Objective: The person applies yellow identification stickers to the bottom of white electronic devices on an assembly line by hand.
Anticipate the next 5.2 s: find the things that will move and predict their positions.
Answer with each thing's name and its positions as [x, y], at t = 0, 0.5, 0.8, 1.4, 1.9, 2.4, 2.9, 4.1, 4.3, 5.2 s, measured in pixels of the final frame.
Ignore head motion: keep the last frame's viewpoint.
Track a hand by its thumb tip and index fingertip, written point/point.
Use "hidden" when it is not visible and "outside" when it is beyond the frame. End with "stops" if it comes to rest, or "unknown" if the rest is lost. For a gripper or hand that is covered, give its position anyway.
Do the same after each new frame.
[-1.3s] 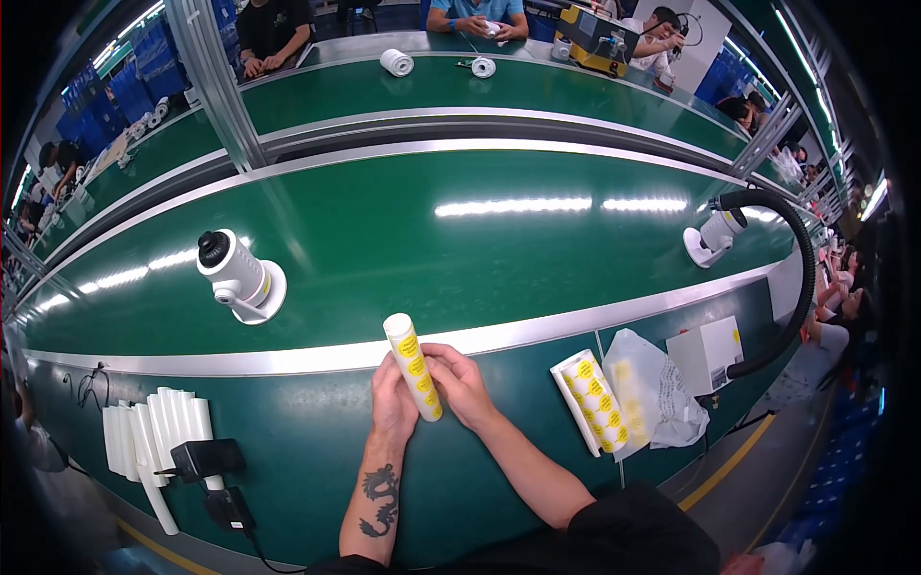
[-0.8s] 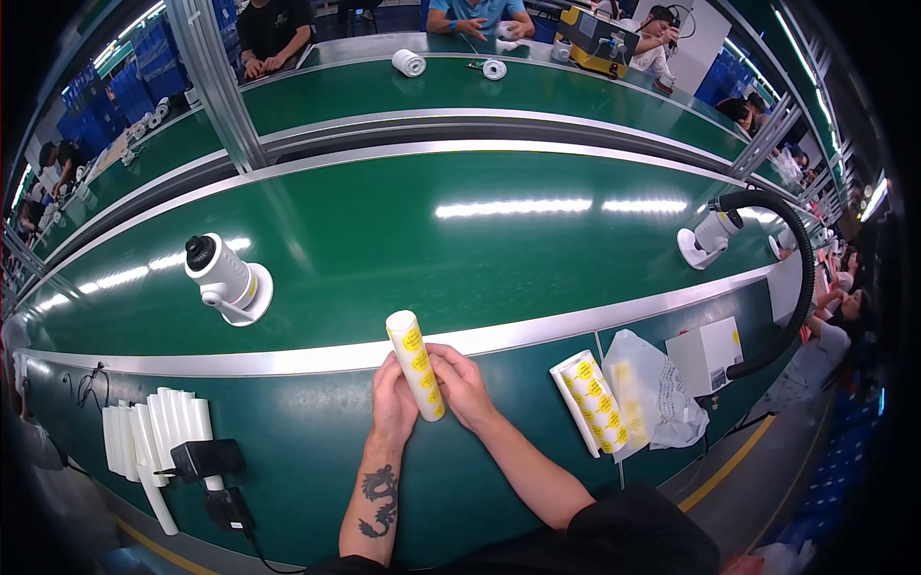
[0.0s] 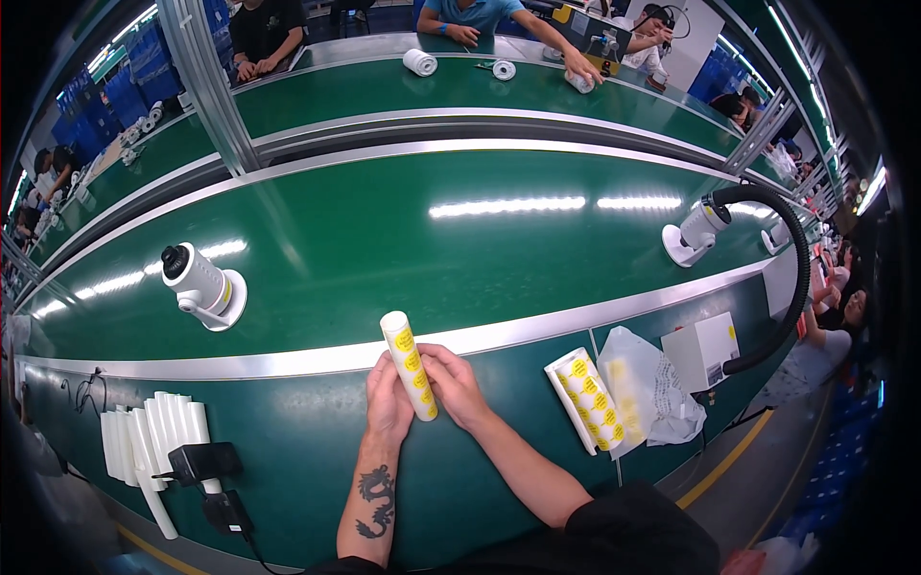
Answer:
roll of yellow stickers: [409, 367] [416, 366] [412, 365] [422, 360] [416, 362] [410, 362] [392, 367] [392, 363] [392, 363] [446, 386]
white device with black cap: [696, 230] [696, 230] [696, 230] [696, 230] [696, 230] [696, 230] [696, 230] [610, 249] [512, 393] [450, 479]
left hand: [395, 357]/[404, 348] [400, 358]/[411, 347] [401, 358]/[412, 345] [408, 352]/[414, 341] [400, 356]/[405, 346] [398, 354]/[403, 344] [370, 347]/[402, 346] [346, 343]/[405, 337] [347, 345]/[400, 334] [425, 400]/[459, 365]
right hand: [424, 359]/[411, 349] [429, 358]/[416, 348] [431, 357]/[418, 346] [441, 349]/[424, 340] [429, 355]/[416, 347] [425, 355]/[410, 347] [421, 355]/[405, 344] [605, 274]/[609, 281] [538, 404]/[545, 379] [485, 390]/[478, 361]

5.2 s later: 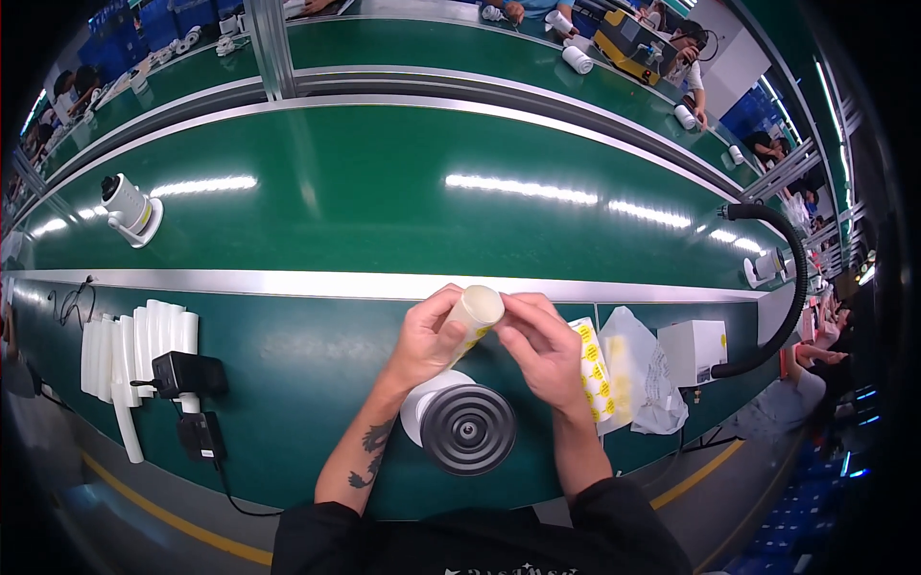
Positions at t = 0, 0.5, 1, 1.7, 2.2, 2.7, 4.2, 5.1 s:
roll of yellow stickers: [471, 319] [467, 319] [470, 327] [371, 356] [338, 380] stops
white device with black cap: [456, 420] [456, 420] [456, 420] [456, 420] [456, 420] [456, 420] [454, 415] [469, 396]
left hand: [450, 329]/[477, 308] [467, 314]/[471, 320] [475, 326]/[480, 327] [401, 358]/[373, 347] [394, 408]/[389, 387] [444, 461]/[451, 436] [399, 450]/[359, 385] [395, 438]/[370, 354]
right hand: [501, 334]/[500, 304] [488, 332]/[490, 305] [497, 332]/[499, 313] [513, 411]/[520, 405] [494, 422]/[507, 421] [495, 423]/[506, 421] [466, 452]/[442, 375] [462, 431]/[476, 357]

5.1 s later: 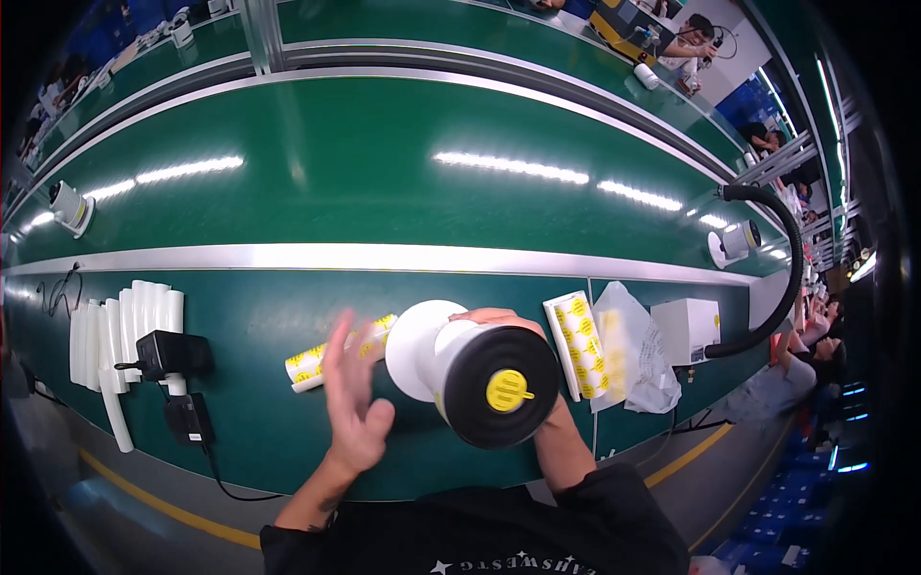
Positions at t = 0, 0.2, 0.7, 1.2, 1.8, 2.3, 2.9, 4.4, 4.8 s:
roll of yellow stickers: [343, 352] [343, 352] [343, 352] [343, 352] [343, 352] [340, 352] [411, 307] [416, 292] [419, 290]
white device with black cap: [475, 371] [477, 379] [454, 410] [427, 382] [422, 348] [492, 173] [482, 138] stops
left hand: [399, 417]/[370, 326] [375, 382]/[417, 325] [349, 343]/[428, 307] [382, 326]/[408, 306] [359, 296]/[400, 283] [363, 346]/[321, 301] [401, 293]/[411, 275] [390, 271]/[419, 268] [393, 269]/[420, 265]
right hand: [468, 408]/[483, 329] [492, 445]/[528, 323] [484, 482]/[522, 344] [452, 417]/[472, 337] [469, 362]/[468, 301] [483, 159]/[495, 127] [467, 257]/[470, 244] [421, 298]/[423, 269] [423, 295]/[425, 268]

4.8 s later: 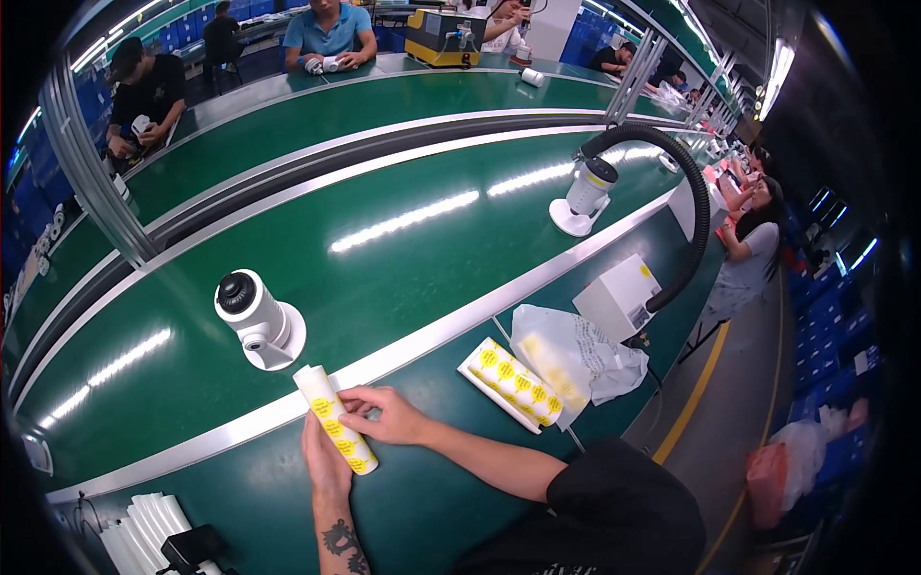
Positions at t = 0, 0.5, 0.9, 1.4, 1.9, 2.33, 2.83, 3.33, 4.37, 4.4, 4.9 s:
roll of yellow stickers: [337, 420] [339, 418] [343, 416] [341, 414] [341, 412] [343, 410] [340, 410] [344, 409] [317, 412] [317, 410] [298, 404]
white device with black cap: [584, 196] [584, 196] [584, 196] [584, 196] [584, 196] [584, 196] [548, 201] [552, 182] [425, 309] [422, 338] [411, 479]
left hand: [308, 412]/[331, 395] [305, 412]/[333, 394] [306, 408]/[333, 391] [305, 408]/[331, 391] [310, 406]/[332, 390] [316, 402]/[341, 390] [319, 398]/[342, 386] [326, 397]/[347, 384] [304, 394]/[329, 373] [302, 394]/[327, 373] [283, 389]/[308, 371]
right hand: [344, 421]/[335, 396] [343, 417]/[335, 396] [343, 415]/[335, 396] [344, 414]/[335, 394] [345, 413]/[340, 391] [462, 289]/[484, 262] [543, 207]/[564, 206] [545, 186]/[562, 197] [470, 309]/[477, 285] [468, 342]/[471, 312] [463, 471]/[454, 447]

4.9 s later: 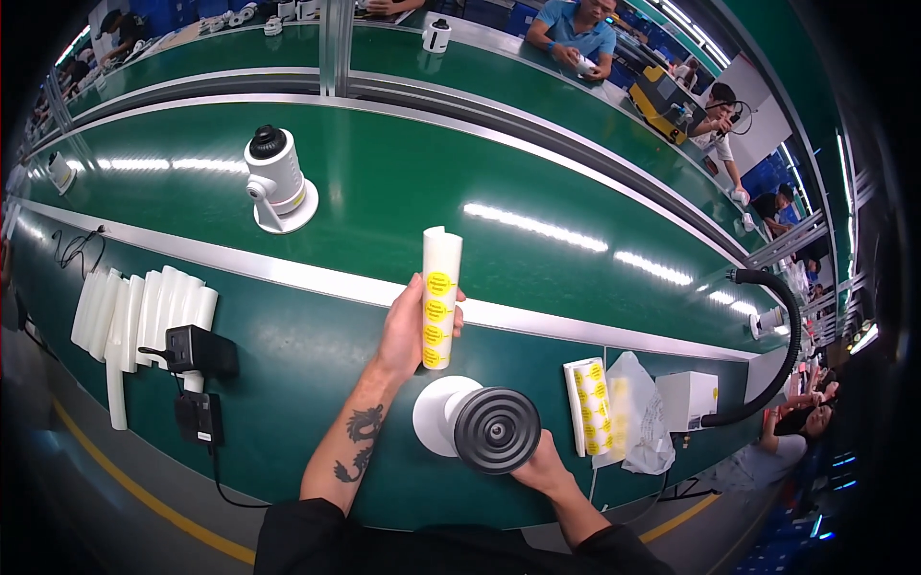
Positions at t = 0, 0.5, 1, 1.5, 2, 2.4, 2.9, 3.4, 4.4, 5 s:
roll of yellow stickers: [439, 298] [497, 318] [500, 319] [429, 316] [397, 362] stops
white device with black cap: [479, 424] [479, 421] [479, 421] [479, 421] [479, 421] [479, 421] [479, 421] [479, 421] [481, 419] [507, 425]
left hand: [421, 279]/[452, 280] [493, 323]/[502, 292] [505, 337]/[502, 292] [448, 335]/[424, 300] [430, 381]/[423, 342] [459, 443]/[466, 414] [466, 461]/[480, 432] [476, 465]/[488, 431] [488, 466]/[496, 435] [393, 395]/[447, 351]
right hand: [496, 451]/[506, 426] [516, 330]/[517, 308] [522, 322]/[526, 313] [542, 363]/[545, 361] [511, 440]/[521, 433] [515, 427]/[526, 424] [517, 423]/[526, 423] [520, 423]/[529, 410] [490, 463]/[480, 379] [515, 487]/[550, 386]

